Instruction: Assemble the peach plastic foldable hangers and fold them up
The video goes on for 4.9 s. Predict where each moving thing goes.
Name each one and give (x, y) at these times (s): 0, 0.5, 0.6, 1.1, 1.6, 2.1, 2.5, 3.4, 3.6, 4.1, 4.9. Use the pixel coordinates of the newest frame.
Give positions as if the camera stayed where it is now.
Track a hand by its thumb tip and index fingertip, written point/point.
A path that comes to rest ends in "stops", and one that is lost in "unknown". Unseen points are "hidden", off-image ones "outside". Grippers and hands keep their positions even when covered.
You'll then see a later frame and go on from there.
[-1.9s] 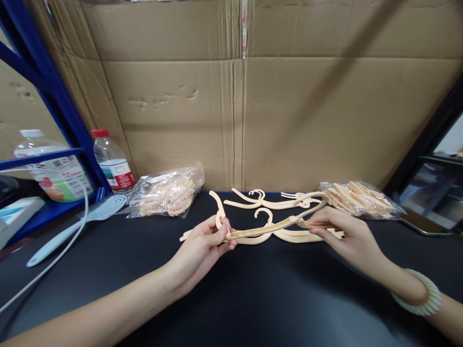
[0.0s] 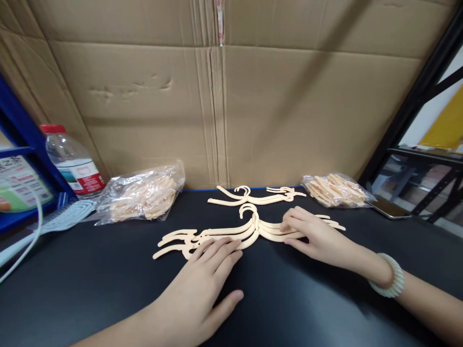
left hand: (238, 292)/(249, 257) (237, 286)/(247, 247) (237, 285)/(247, 246) (233, 278)/(256, 274) (230, 280)/(242, 289) unknown
right hand: (287, 236)/(282, 234) (286, 229)/(271, 223) (285, 228)/(272, 223) (284, 235)/(276, 237) (281, 244)/(276, 250) (281, 244)/(276, 250) (281, 245)/(276, 251) (281, 245)/(276, 251) (282, 245)/(276, 252) (281, 246)/(275, 251) (294, 185)/(292, 186)

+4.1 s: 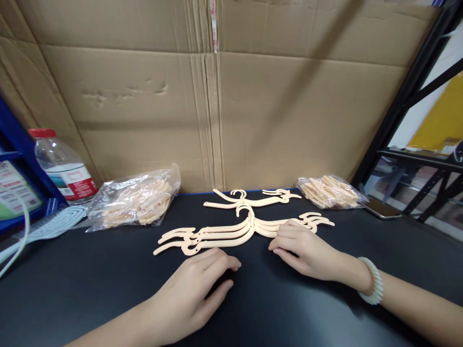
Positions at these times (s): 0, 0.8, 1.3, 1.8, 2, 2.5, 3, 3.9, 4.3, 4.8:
peach foldable hanger: (242, 202) (242, 202) (242, 202) (242, 202) (242, 202) (242, 202) (241, 203) (272, 196) (275, 206) (275, 210)
peach hanger end piece: (277, 192) (277, 192) (279, 189) (251, 191) (220, 237) (206, 246) (197, 247) (165, 211) (177, 211) (179, 213)
left hand: (228, 279)/(241, 272) (226, 278)/(243, 273) (225, 279)/(241, 274) (232, 259)/(237, 249) (236, 256)/(236, 243) (227, 246)/(226, 253) (226, 246)/(224, 250) (197, 217)/(193, 224) (200, 221)/(200, 225) (202, 223)/(200, 227)
right hand: (277, 249)/(271, 254) (290, 187)/(287, 189) (283, 187)/(285, 189) (267, 191)/(263, 194) (241, 227)/(236, 231) (252, 211)/(249, 213) (263, 204)/(263, 206) (288, 215)/(283, 212) stops

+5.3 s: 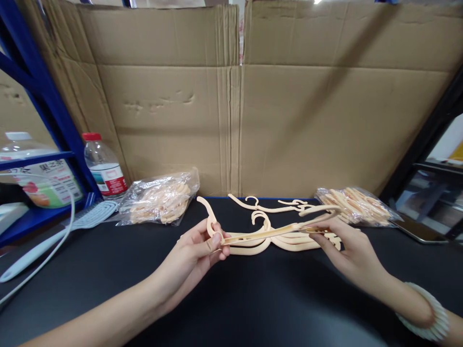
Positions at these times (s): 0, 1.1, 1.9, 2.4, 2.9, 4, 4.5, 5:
peach foldable hanger: (295, 227) (282, 220) (272, 225) (272, 240) stops
peach hanger end piece: (211, 220) (193, 226) (197, 262) (196, 259) (198, 255) (202, 240) (202, 244) (202, 244)
left hand: (228, 234)/(221, 238) (224, 234)/(209, 237) (257, 335)/(285, 335) (249, 320)/(273, 306) (250, 316)/(267, 293) (250, 312)/(264, 289) (250, 313)/(269, 304) (250, 314)/(268, 313)
right hand: (313, 232)/(308, 230) (311, 244)/(303, 240) (306, 243)/(298, 242) (304, 254)/(303, 259) (298, 254)/(287, 229) (296, 248)/(285, 226) (297, 276)/(281, 275) unknown

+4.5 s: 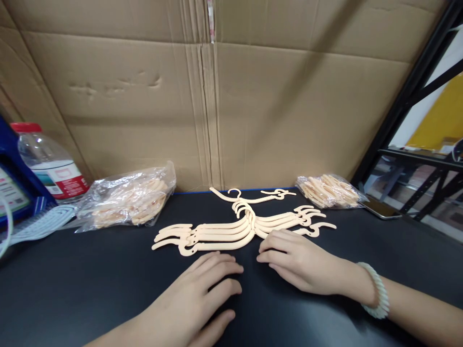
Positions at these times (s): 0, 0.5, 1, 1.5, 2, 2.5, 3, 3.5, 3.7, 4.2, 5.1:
peach foldable hanger: (238, 200) (238, 200) (238, 200) (238, 200) (238, 200) (238, 200) (238, 200) (238, 200) (238, 200) (237, 201) (272, 200)
peach hanger end piece: (274, 192) (274, 192) (274, 192) (274, 192) (274, 192) (273, 192) (275, 180) (218, 247) (207, 251) (195, 246) (164, 223)
left hand: (226, 309)/(245, 297) (225, 311)/(244, 307) (226, 309)/(247, 306) (224, 314)/(246, 309) (225, 319)/(245, 314) (226, 322)/(245, 317) (225, 324)/(244, 316) (232, 269)/(234, 264) (229, 263)/(231, 271) (220, 255)/(222, 265) (196, 226)/(192, 230)

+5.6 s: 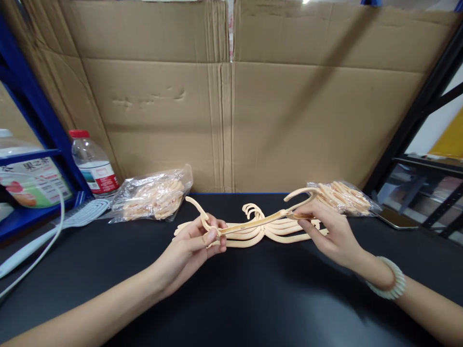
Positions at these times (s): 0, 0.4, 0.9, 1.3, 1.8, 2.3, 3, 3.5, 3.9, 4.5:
peach foldable hanger: (263, 230) (263, 230) (263, 230) (263, 230) (263, 230) (263, 230) (263, 230) (263, 230) (265, 229) (262, 215)
peach foldable hanger: (265, 234) (265, 234) (265, 234) (265, 234) (265, 234) (265, 234) (265, 234) (265, 234) (265, 234) (262, 218)
peach foldable hanger: (283, 213) (283, 218) (281, 222) (279, 223) (274, 220) (272, 205) (267, 224) (267, 237) (267, 238) (262, 221)
peach foldable hanger: (262, 227) (262, 227) (262, 227) (262, 227) (262, 227) (262, 227) (262, 227) (262, 227) (264, 225) (261, 211)
peach foldable hanger: (260, 221) (260, 221) (260, 221) (260, 221) (260, 221) (260, 221) (260, 221) (260, 221) (262, 220) (260, 208)
peach hanger end piece: (195, 238) (195, 238) (195, 238) (195, 238) (195, 238) (195, 238) (195, 238) (195, 238) (195, 238) (200, 222)
peach hanger end piece: (203, 216) (205, 218) (203, 221) (202, 221) (195, 221) (188, 229) (197, 255) (196, 240) (194, 250) (200, 229)
left hand: (222, 228)/(216, 229) (223, 232)/(216, 232) (220, 236)/(210, 235) (221, 239)/(211, 236) (217, 241)/(205, 234) (214, 232)/(204, 233) (246, 326)/(268, 300) (252, 330)/(265, 283) (245, 295)/(251, 250) (248, 263)/(243, 224)
right hand: (301, 218)/(295, 218) (303, 221)/(296, 220) (303, 224)/(295, 223) (302, 226)/(293, 225) (299, 231)/(289, 226) (296, 227)/(288, 218) (293, 236)/(289, 236) (295, 243)/(293, 248) (286, 247)/(279, 228) (274, 226)/(272, 208)

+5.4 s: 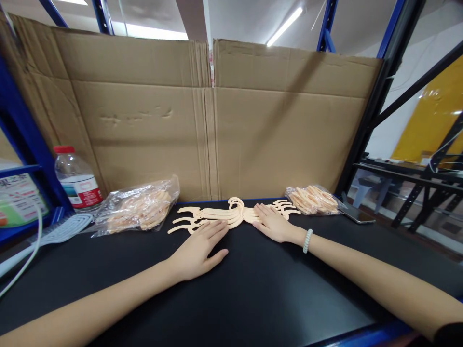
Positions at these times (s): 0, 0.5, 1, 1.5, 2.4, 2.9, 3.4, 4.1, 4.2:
left hand: (226, 252)/(231, 229) (218, 248)/(223, 232) (220, 256)/(227, 258) (220, 257)/(222, 264) (204, 259)/(211, 268) (210, 258)/(215, 270) (211, 257)/(215, 267) (211, 261)/(212, 269) (211, 260)/(210, 269)
right hand: (252, 222)/(253, 208) (247, 223)/(249, 208) (259, 236)/(251, 232) (259, 239)/(250, 236) (259, 249)/(256, 256) (268, 258)/(279, 264) (268, 223)/(264, 228) stops

